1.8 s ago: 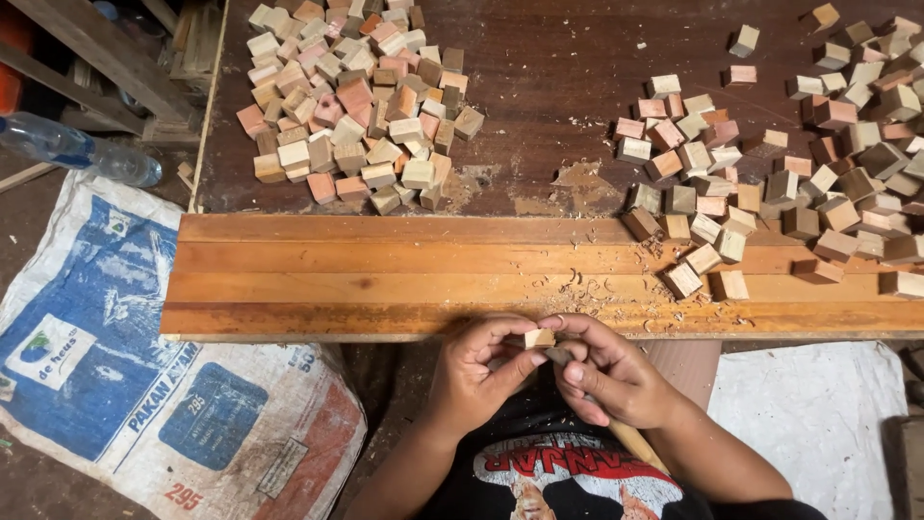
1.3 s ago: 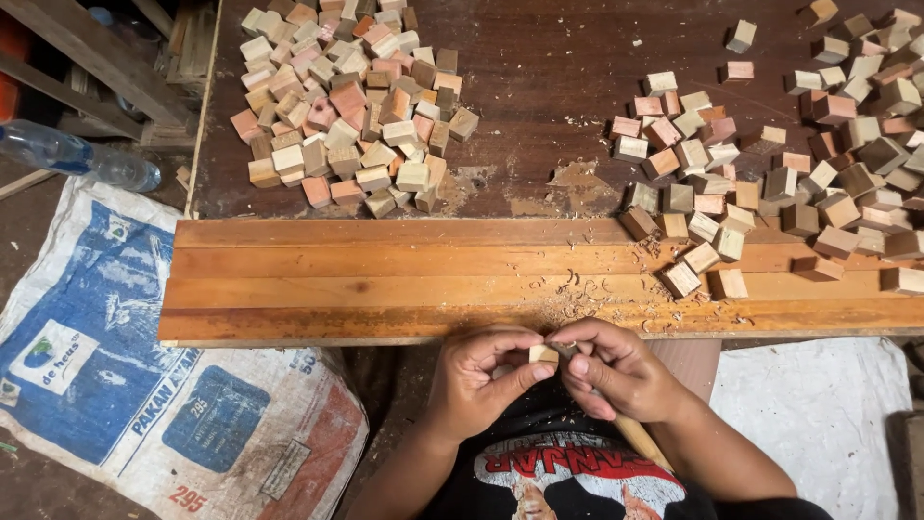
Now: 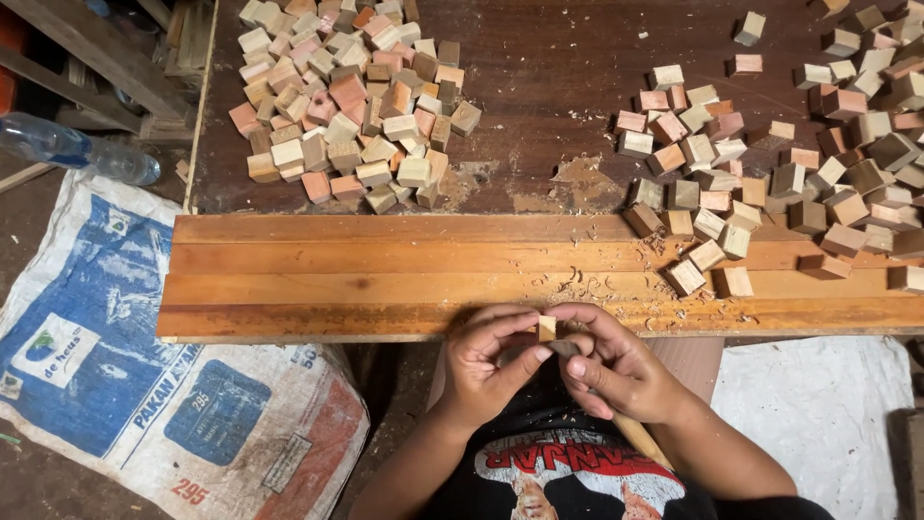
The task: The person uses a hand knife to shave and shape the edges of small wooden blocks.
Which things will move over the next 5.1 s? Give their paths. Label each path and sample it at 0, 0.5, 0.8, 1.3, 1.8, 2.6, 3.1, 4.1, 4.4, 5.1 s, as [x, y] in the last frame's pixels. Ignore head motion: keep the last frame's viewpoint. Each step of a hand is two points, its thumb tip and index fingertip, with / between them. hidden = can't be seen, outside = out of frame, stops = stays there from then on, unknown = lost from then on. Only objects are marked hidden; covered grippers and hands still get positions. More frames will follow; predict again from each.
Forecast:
knife with long wooden handle: [615, 413] [617, 397] [617, 404] [616, 409] [614, 410] [603, 258] [648, 251] [703, 388] [699, 393] [629, 406]
small pale wooden block: hidden hidden hidden hidden hidden hidden hidden hidden [598, 208] [560, 311]
left hand: [549, 352]/[537, 317] [533, 334]/[541, 305] [543, 342]/[537, 310] [543, 346]/[538, 318] [540, 346]/[538, 323] [416, 169]/[339, 84] [475, 194]/[432, 115] [528, 83]/[504, 93] [587, 212]/[586, 190] [557, 335]/[543, 304]
right hand: [572, 361]/[550, 312] [584, 337]/[564, 313] [577, 348]/[553, 306] [575, 356]/[552, 319] [573, 357]/[551, 326] [492, 129]/[482, 106] [566, 97]/[557, 70] [676, 307]/[650, 278] [690, 312]/[662, 273] [581, 348]/[560, 302]

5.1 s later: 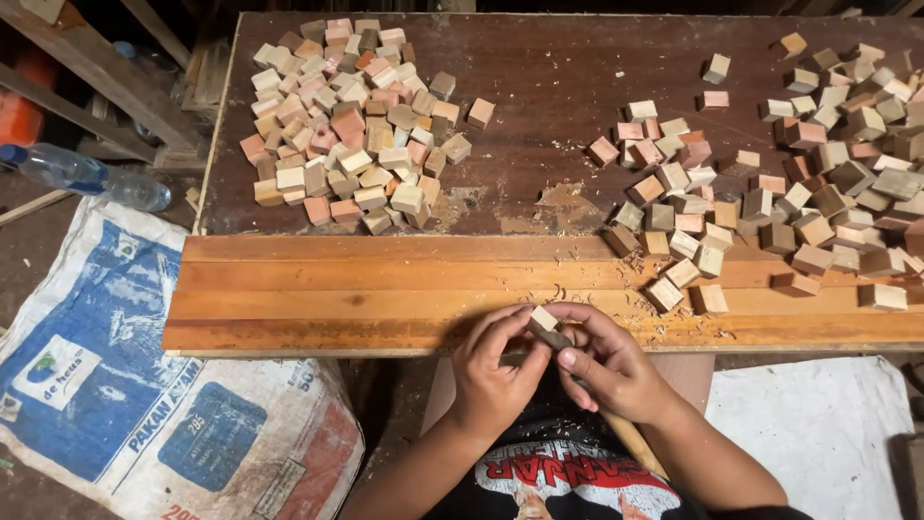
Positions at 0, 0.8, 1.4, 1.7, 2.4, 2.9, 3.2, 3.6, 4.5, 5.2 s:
small pale wooden block: [543, 319] [548, 336] [547, 335] [543, 341] [531, 339] [532, 342] [527, 341] [531, 334] [528, 344] [518, 342]
left hand: [540, 342]/[526, 311] [546, 362]/[541, 321] [545, 361]/[543, 324] [544, 361]/[542, 324] [537, 362]/[527, 332] [538, 364]/[530, 333] [532, 365]/[525, 321] [535, 361]/[526, 321] [527, 372]/[525, 335] [528, 369]/[512, 326]
right hand: [563, 355]/[544, 311] [571, 369]/[549, 317] [566, 369]/[548, 322] [572, 355]/[552, 326] [560, 368]/[536, 328] [563, 368]/[536, 329] [578, 353]/[554, 325] [557, 364]/[534, 320] [572, 366]/[547, 334] [569, 369]/[539, 343]

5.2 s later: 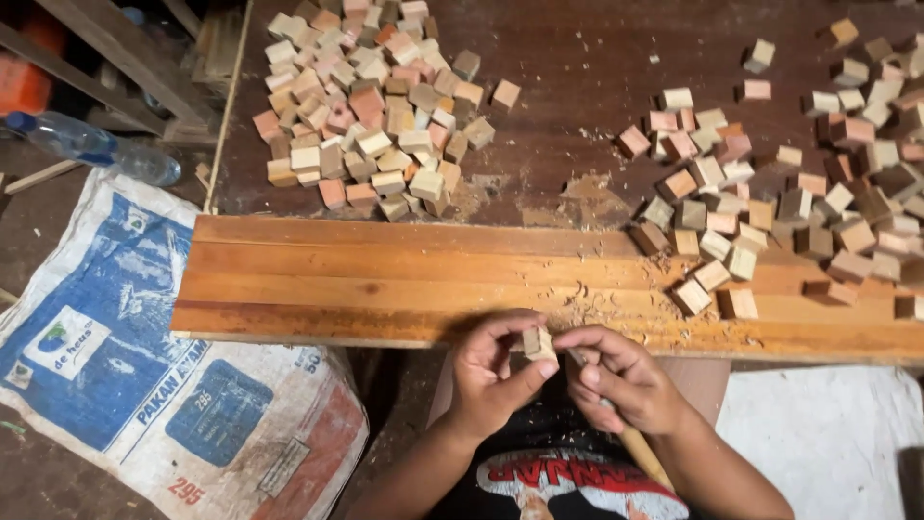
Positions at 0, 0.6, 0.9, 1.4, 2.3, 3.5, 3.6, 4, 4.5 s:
small pale wooden block: [537, 342] [544, 335] [541, 332] [545, 355] [554, 366] [550, 345] [551, 346] [549, 349] [542, 343]
left hand: [546, 371]/[531, 326] [543, 356]/[531, 320] [543, 352]/[532, 320] [549, 384]/[536, 336] [552, 387]/[550, 355] [549, 367]/[542, 337] [550, 369]/[544, 338] [551, 363]/[546, 328] [554, 364]/[536, 327]
right hand: [589, 372]/[558, 344] [567, 374]/[551, 327] [573, 367]/[553, 329] [598, 378]/[570, 321] [580, 380]/[559, 354] [577, 376]/[554, 335] [576, 376]/[555, 343] [586, 363]/[561, 336] [591, 373]/[564, 335]

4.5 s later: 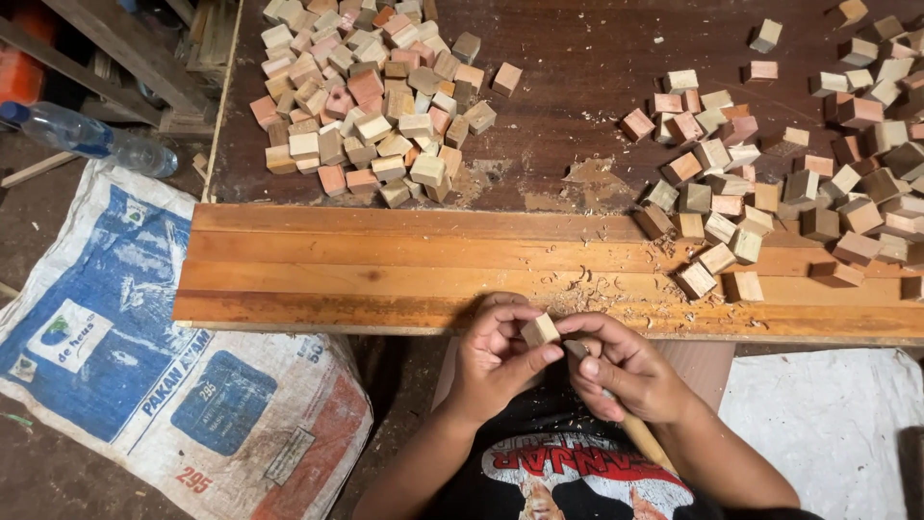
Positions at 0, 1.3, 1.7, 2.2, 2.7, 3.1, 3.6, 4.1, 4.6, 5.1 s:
knife with long wooden handle: [625, 415] [626, 422] [635, 401] [624, 413] [648, 326] [571, 197] [691, 215] [749, 397] [650, 391] [629, 411]
small pale wooden block: [540, 332] [555, 340] [565, 373] [547, 346] [475, 178] [501, 139] stops
small brown wooden block: [651, 221] [651, 221] [651, 221] [651, 221] [651, 221] [651, 221] [651, 221] [611, 271] [572, 320] [565, 315]
left hand: [553, 352]/[534, 316] [557, 368]/[544, 332] [563, 400]/[560, 357] [537, 354]/[547, 332] [469, 177]/[466, 161] [475, 119]/[465, 79] [532, 143]/[521, 86] [642, 266]/[634, 232] [578, 330]/[566, 306] [559, 340]/[545, 317]
right hand: [589, 361]/[563, 324] [583, 371]/[557, 325] [595, 339]/[572, 308] [584, 363]/[562, 336] [554, 178]/[540, 144] [509, 70]/[501, 50] [646, 34]/[633, 3] [743, 299]/[721, 250] [612, 323]/[593, 287] [578, 355]/[563, 302]

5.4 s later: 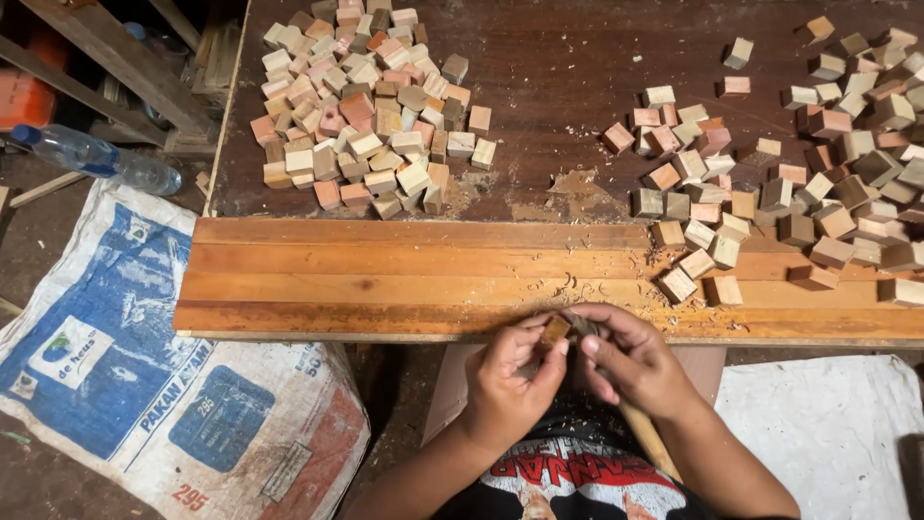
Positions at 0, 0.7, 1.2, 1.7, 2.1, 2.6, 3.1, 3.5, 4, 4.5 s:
knife with long wooden handle: [625, 406] [642, 424] [631, 430] [652, 429] [638, 427] [637, 424] [622, 442] [625, 432] stops
small brown wooden block: [554, 332] [561, 339] [561, 347] [567, 361] [568, 359] [551, 356] [550, 365] [556, 372] [556, 347] [560, 362]
left hand: [562, 349]/[547, 335] [564, 356]/[554, 329] [558, 370]/[553, 339] [565, 379]/[567, 348] [564, 373]/[559, 345] [562, 390]/[546, 337] [562, 403]/[531, 372] [567, 400]/[541, 367] [551, 371]/[546, 340] [559, 383]/[553, 356]
right hand: [585, 343]/[563, 312] [606, 360]/[580, 310] [591, 380]/[570, 335] [621, 375]/[597, 334] [604, 374]/[577, 344] [605, 379]/[579, 329] [582, 401]/[560, 352] [584, 386]/[558, 353] [588, 381]/[559, 336] [594, 381]/[569, 352]

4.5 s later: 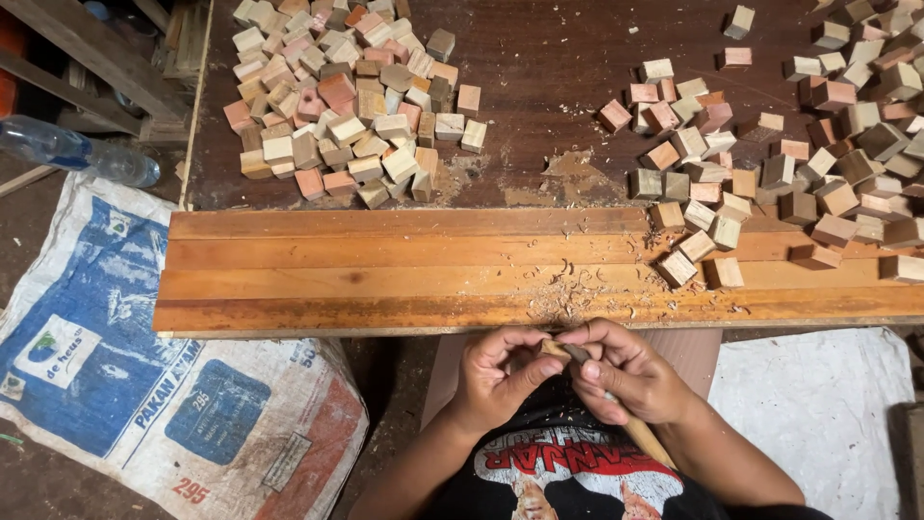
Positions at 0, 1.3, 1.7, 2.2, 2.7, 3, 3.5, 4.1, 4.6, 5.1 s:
knife with long wooden handle: [624, 415] [642, 398] [636, 406] [609, 412] [613, 407] [643, 389] [619, 420] [627, 418] [623, 402] [624, 413]
small brown wooden block: [554, 351] [547, 340] [540, 337] [541, 321] [541, 321] [555, 339] [544, 340] [539, 345] [546, 367] [538, 335]
left hand: [554, 371]/[547, 344] [540, 358]/[546, 328] [548, 347]/[534, 322] [538, 351]/[530, 315] [541, 343]/[527, 317] [554, 355]/[538, 332] [549, 363]/[542, 332] [545, 369]/[537, 335] [547, 387]/[540, 356] [545, 349]/[538, 313]
right hand: [589, 368]/[564, 339] [618, 344]/[596, 308] [605, 351]/[585, 311] [563, 360]/[547, 305] [567, 354]/[547, 305] [603, 326]/[584, 286] [579, 373]/[552, 329] [591, 364]/[563, 320] [588, 350]/[563, 322] [588, 364]/[560, 329]

